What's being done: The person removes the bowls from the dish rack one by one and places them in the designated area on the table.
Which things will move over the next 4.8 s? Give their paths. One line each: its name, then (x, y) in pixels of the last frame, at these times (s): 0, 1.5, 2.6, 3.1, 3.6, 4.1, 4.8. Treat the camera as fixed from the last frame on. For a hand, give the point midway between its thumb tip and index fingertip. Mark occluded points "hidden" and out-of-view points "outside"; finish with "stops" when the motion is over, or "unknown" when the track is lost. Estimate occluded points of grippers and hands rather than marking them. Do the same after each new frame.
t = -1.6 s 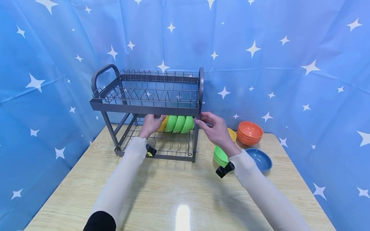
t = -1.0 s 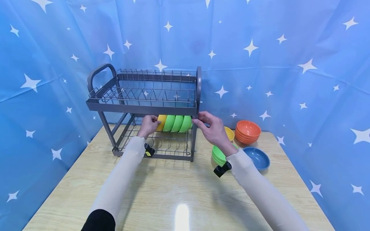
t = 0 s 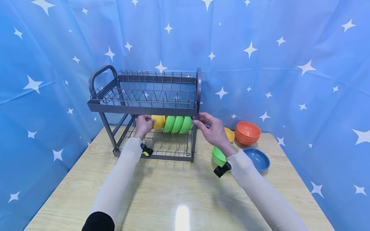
yellow bowl: (158, 121) (157, 122) (179, 136) (192, 146) (196, 148) (201, 144) (210, 139)
left hand: (158, 119) (155, 124) (171, 145) (182, 154) (187, 155) (193, 149) (192, 131)
right hand: (199, 119) (198, 119) (209, 133) (205, 157) (210, 162) (215, 159) (224, 153)

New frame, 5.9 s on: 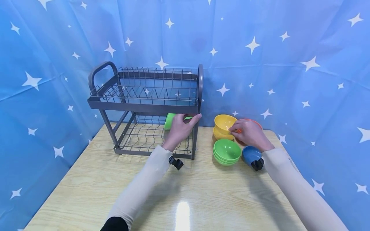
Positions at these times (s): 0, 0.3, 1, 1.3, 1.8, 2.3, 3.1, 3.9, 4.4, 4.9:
yellow bowl: (225, 124) (225, 124) (221, 128) (221, 129) (221, 130) (222, 130) (231, 130) stops
left hand: (204, 113) (207, 113) (207, 114) (207, 114) (207, 115) (206, 114) (206, 115) (206, 115) (203, 116) (181, 111)
right hand: (235, 133) (232, 132) (230, 135) (229, 137) (230, 138) (229, 138) (225, 131) (219, 122) (206, 119) (201, 114)

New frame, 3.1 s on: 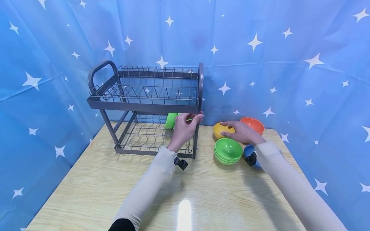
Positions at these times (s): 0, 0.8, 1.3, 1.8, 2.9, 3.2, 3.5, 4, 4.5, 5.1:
green bowl: (171, 121) (171, 121) (171, 121) (171, 121) (172, 120) (169, 120) (166, 119) (163, 114) (168, 117) (173, 123)
left hand: (207, 114) (207, 114) (203, 116) (181, 110) (173, 120) (170, 119) (166, 118) (161, 116) (163, 119) (167, 131)
right hand: (226, 130) (220, 121) (207, 118) (202, 114) stops

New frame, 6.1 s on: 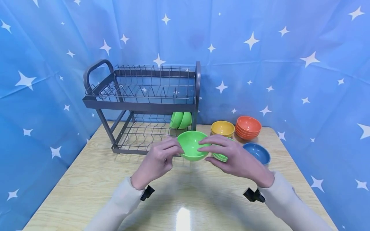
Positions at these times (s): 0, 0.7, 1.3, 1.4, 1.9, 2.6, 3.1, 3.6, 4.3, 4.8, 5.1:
green bowl: (193, 145) (203, 142) (218, 138) (219, 139) (224, 144) (223, 145) (219, 147) stops
left hand: (181, 153) (195, 143) (195, 118) (198, 117) (204, 112) (204, 113) (203, 113) (203, 113) (189, 108) (180, 116) (180, 117)
right hand: (207, 157) (222, 157) (232, 149) (233, 149) (236, 154) (235, 157) (226, 152) (211, 136) (203, 114) (200, 111) (200, 112)

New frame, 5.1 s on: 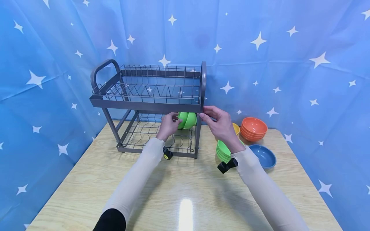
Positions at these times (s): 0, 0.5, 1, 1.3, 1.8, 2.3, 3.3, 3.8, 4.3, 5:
green bowl: (183, 120) (183, 120) (181, 120) (178, 118) (175, 114) (177, 122) (195, 141) (209, 144) (218, 137) (230, 137)
left hand: (185, 117) (185, 119) (182, 119) (179, 116) (173, 116) (173, 126) (183, 145) (198, 148) (198, 127) (206, 116)
right hand: (205, 112) (204, 112) (205, 112) (205, 112) (204, 112) (205, 112) (209, 147) (222, 157) (232, 150) (242, 149)

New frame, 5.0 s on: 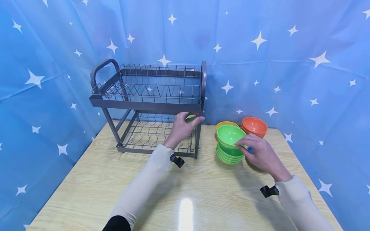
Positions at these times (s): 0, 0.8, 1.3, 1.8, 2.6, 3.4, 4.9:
green bowl: (231, 137) (232, 144) stops
left hand: (207, 115) (208, 117) (207, 117) (208, 117) (194, 115) (194, 118) (185, 116)
right hand: (242, 148) (243, 155) (240, 155) (225, 143) (208, 122) (206, 112) (205, 113)

